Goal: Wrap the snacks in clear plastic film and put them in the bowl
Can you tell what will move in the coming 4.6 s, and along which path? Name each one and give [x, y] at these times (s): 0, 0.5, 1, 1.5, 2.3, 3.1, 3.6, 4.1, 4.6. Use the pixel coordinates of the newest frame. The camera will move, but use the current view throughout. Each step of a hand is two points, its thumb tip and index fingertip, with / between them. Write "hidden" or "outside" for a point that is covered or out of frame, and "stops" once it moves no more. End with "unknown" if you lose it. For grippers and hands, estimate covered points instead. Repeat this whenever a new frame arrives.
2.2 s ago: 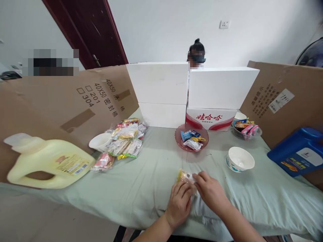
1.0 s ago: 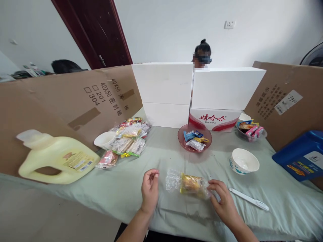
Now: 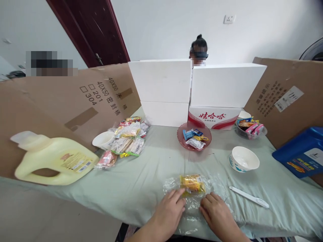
yellow snack packet: [192, 184] [194, 182] [187, 136] stops
clear plastic film: [194, 198] [195, 195] [186, 190] [186, 195] [194, 195] [196, 189] [193, 190] [191, 183] [196, 186]
left hand: [180, 204]/[187, 201] [190, 194]/[196, 180] [188, 142]/[182, 134] [179, 174]/[178, 163] [176, 221]/[180, 205] [170, 195]/[169, 198] [170, 184]/[170, 174] [169, 172]/[170, 164] [193, 191]/[197, 177]
right hand: [203, 205]/[203, 209] [203, 179]/[197, 171] [200, 186]/[199, 174] [202, 192]/[202, 179] [216, 223]/[208, 199] [223, 205]/[219, 199] [220, 190]/[218, 183] [215, 178]/[214, 170] [218, 177]/[216, 171]

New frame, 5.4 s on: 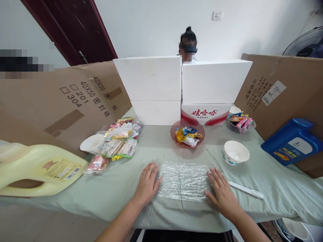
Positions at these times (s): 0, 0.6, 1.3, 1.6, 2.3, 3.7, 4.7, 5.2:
clear plastic film: [184, 182] [190, 182] [191, 180] [189, 180] [202, 191] [193, 187] stops
left hand: [160, 180]/[160, 169] [160, 191]/[164, 192] [169, 169]/[167, 167] [186, 182]/[184, 170] [188, 180]/[190, 177] [194, 208]/[196, 206] [192, 185]/[195, 182] [192, 186]/[198, 178]
right hand: [206, 191]/[206, 174] [218, 199]/[214, 198] [212, 178]/[212, 172] [187, 192]/[186, 173] [229, 217]/[219, 206] [194, 174]/[193, 167] [204, 199]/[199, 187] [201, 214]/[193, 202]

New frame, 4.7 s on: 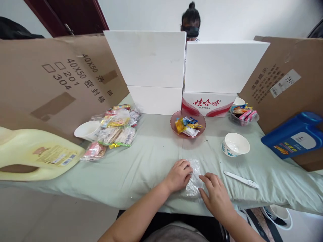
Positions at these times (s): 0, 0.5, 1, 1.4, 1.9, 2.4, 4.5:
clear plastic film: [193, 178] [193, 178] [193, 176] [189, 171] [193, 170] [189, 172] hidden
left hand: [190, 175]/[194, 173] [190, 176]/[196, 168] [190, 177]/[194, 169] [183, 171]/[191, 159] [189, 174]/[190, 169] [184, 169]/[189, 163] [162, 146]/[164, 147]
right hand: [201, 188]/[197, 177] [198, 201]/[191, 191] [196, 186]/[190, 186] [192, 165]/[190, 165] [198, 162]/[198, 164] [192, 174]/[189, 173] [202, 181]/[199, 177]

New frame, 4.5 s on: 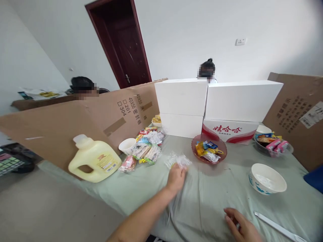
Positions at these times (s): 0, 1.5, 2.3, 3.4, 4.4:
white utility knife: [280, 229] [227, 198] [283, 225] stops
yellow snack packet: [177, 163] [200, 188] [209, 194] [204, 185] [203, 148]
clear plastic film: [179, 161] [201, 190] [209, 192] [216, 207] [204, 203]
left hand: [183, 167]/[185, 168] [200, 200]/[205, 196] [203, 198]/[195, 180] outside [203, 150]/[197, 142]
right hand: [226, 217]/[223, 212] [231, 203]/[225, 195] [246, 211]/[244, 199] [236, 194]/[230, 188] [214, 203]/[215, 191]

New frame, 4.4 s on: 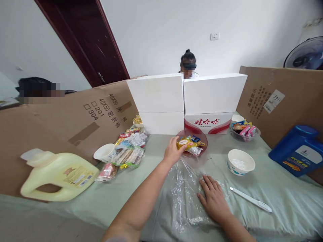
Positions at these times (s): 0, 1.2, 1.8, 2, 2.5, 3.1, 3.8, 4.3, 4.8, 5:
yellow snack packet: [185, 143] [189, 148] stops
clear plastic film: [189, 195] [189, 200] [198, 204] [198, 203] [195, 196] [192, 198] [192, 193] [193, 193] [191, 193] [189, 192]
left hand: [184, 145]/[179, 138] [168, 187]/[167, 173] [170, 230]/[174, 233] [169, 227]/[169, 234] [168, 184]/[169, 187] [167, 183]/[168, 185] [169, 181]/[167, 184] [194, 199]/[194, 182] [193, 202]/[192, 179] [174, 193]/[173, 176]
right hand: [199, 193]/[199, 182] [207, 182]/[210, 170] [236, 236]/[224, 225] [238, 237]/[230, 235] [224, 189]/[220, 183] [213, 199]/[211, 183] [213, 179]/[211, 178] [213, 179]/[212, 178] [194, 195]/[193, 180] [206, 195]/[208, 178]

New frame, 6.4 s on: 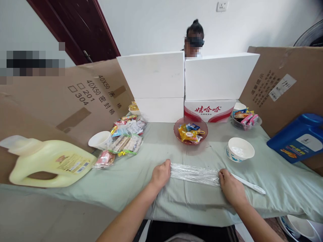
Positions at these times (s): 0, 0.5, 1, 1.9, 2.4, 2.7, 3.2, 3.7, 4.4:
clear plastic film: [195, 175] [193, 173] [197, 174] [195, 191] [192, 186] [193, 188] [192, 184] [195, 190] [189, 180]
left hand: [168, 165]/[169, 165] [174, 164]/[173, 161] [185, 181]/[183, 165] [196, 202]/[203, 196] [186, 196]/[192, 189] [187, 183]/[191, 181] [189, 185]/[194, 174] [192, 189]/[196, 185] [182, 186]/[188, 169]
right hand: [221, 173]/[220, 175] [210, 173]/[213, 167] [210, 191]/[212, 171] [214, 211]/[211, 216] [192, 174]/[191, 175] [194, 178]/[192, 170] [202, 212]/[191, 197] [204, 211]/[195, 200] [195, 173]/[195, 176]

